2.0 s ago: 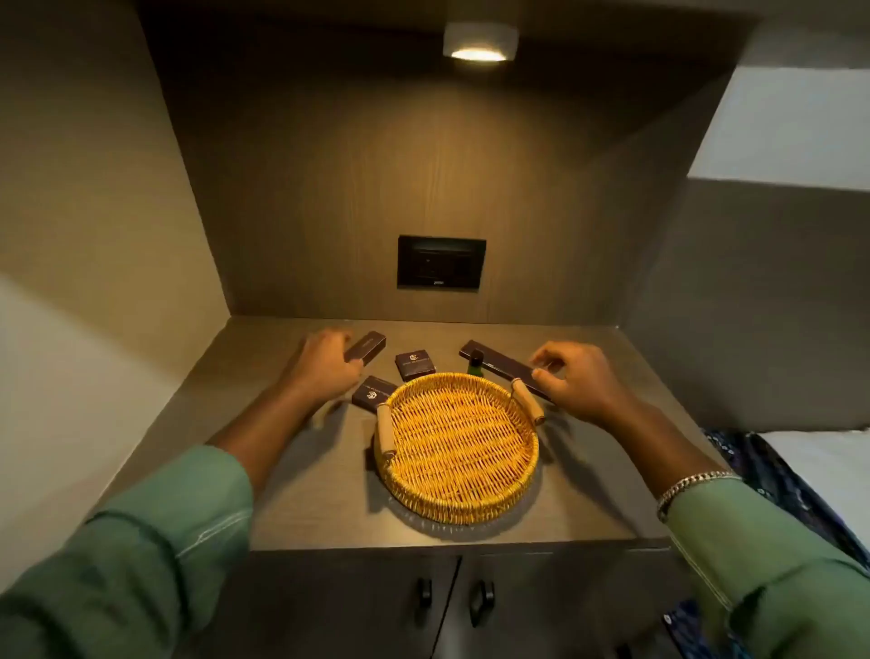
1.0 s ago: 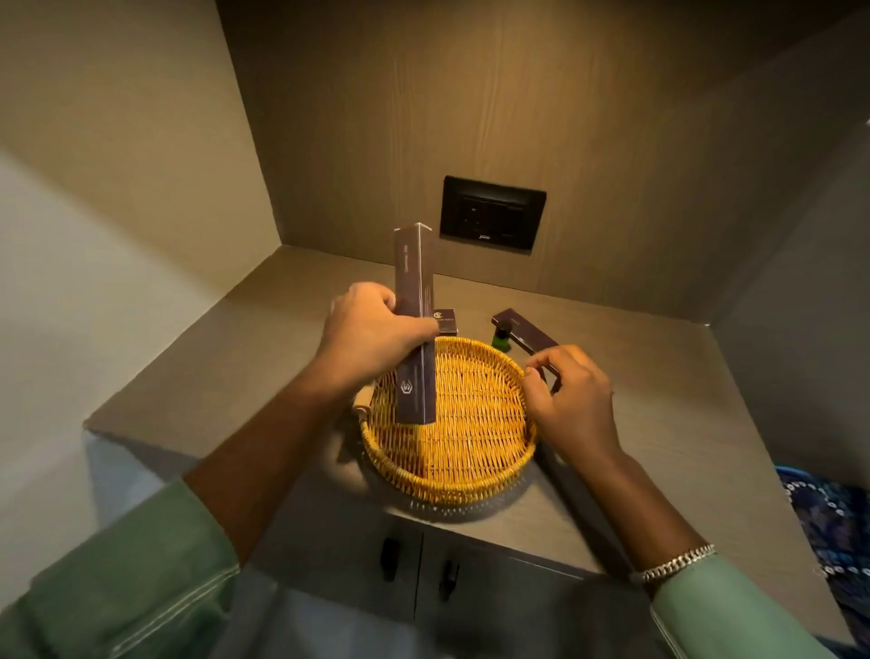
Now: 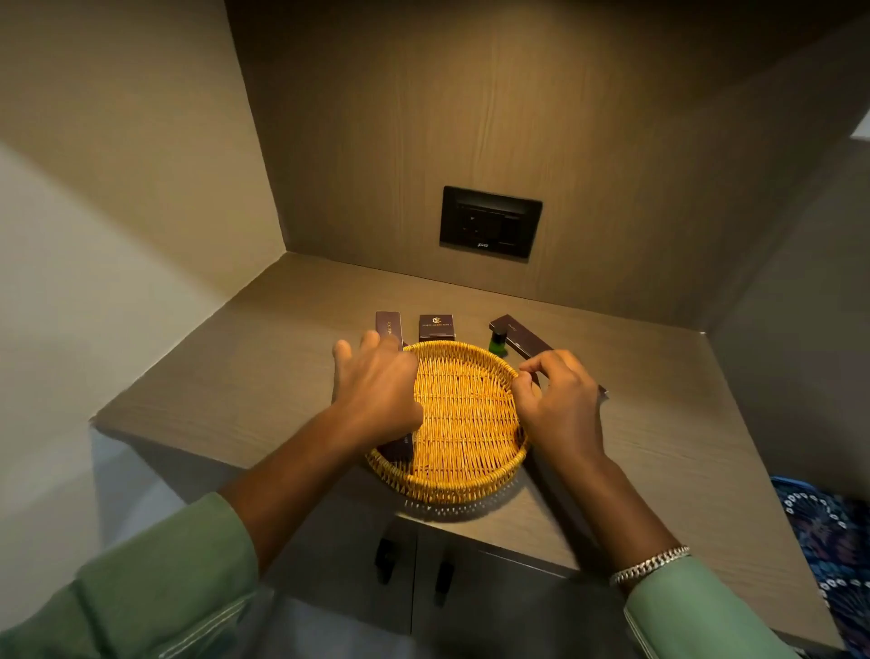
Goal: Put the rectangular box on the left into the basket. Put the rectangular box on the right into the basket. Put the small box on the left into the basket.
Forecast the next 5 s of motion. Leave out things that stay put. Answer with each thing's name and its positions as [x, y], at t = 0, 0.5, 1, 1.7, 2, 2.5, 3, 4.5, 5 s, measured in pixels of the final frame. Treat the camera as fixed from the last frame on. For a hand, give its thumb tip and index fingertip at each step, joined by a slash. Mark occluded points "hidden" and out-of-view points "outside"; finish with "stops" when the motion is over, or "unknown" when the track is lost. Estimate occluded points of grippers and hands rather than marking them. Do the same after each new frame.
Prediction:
long narrow brown box: [393, 387] [376, 369] stops
long flat brown box: [538, 349] [538, 349] [544, 357] [471, 394] [471, 407] [469, 405] [473, 401] [480, 404] [485, 403]
small square brown box: [369, 344] [369, 344] [369, 344] [369, 344] [369, 344] [373, 345] [375, 346] [439, 438] [441, 444]
left hand: [422, 396]/[411, 376] [374, 396]/[378, 370] [371, 396]/[379, 375] [365, 400]/[373, 374] [364, 399]/[374, 375] [380, 357]/[372, 333] [377, 364]/[386, 332] [438, 474]/[465, 415] [442, 476]/[464, 421]
right hand: [521, 371]/[519, 372] [558, 324]/[554, 318] [531, 366]/[539, 347] [446, 390]/[472, 355] [444, 402]/[472, 379] [439, 396]/[471, 380] [445, 388]/[477, 383] [507, 389]/[508, 383] [496, 368]/[498, 358]

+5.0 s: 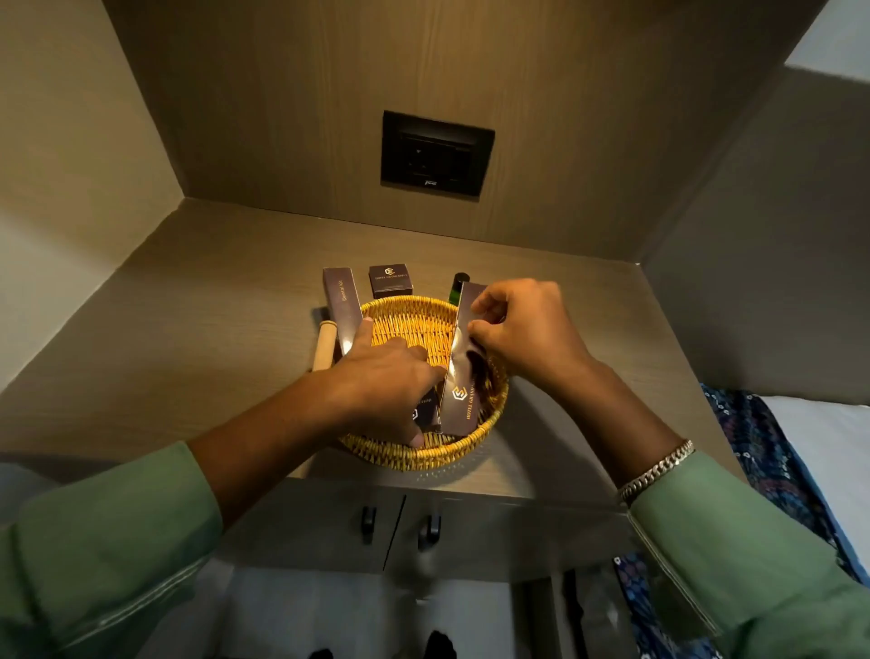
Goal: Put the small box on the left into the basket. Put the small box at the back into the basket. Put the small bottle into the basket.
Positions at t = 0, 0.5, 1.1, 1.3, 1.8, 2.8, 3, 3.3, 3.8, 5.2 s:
long narrow brown box: [349, 330] [349, 330] [358, 348] [363, 350] [355, 340] stops
long flat brown box: [466, 359] [458, 358] [449, 358] stops
small square brown box: [424, 406] [414, 408] [398, 405] stops
small square brown box: [390, 280] [390, 280] [390, 280] [390, 280] [388, 275] [400, 363] [401, 363] [397, 357] stops
small green bottle with black cap: [458, 288] [458, 288] [458, 288] [458, 288] [458, 288] [458, 288] [458, 288] [445, 283] [418, 272] [384, 323]
left hand: [428, 438]/[440, 378] [429, 432]/[428, 388] [392, 335]/[357, 265] [398, 339]/[363, 260] [359, 353]/[349, 299] [331, 370]/[327, 331] [330, 367]/[328, 328] [333, 352]/[328, 317] [330, 358]/[331, 319] [301, 348]/[307, 307]
right hand: [472, 320]/[472, 309] [436, 316]/[468, 290] [419, 328]/[450, 297] [421, 288]/[440, 260] [397, 289]/[385, 272] [409, 381]/[413, 363] [414, 355]/[408, 330] [448, 265]/[449, 252] [423, 267]/[419, 261] [484, 329]/[483, 342]

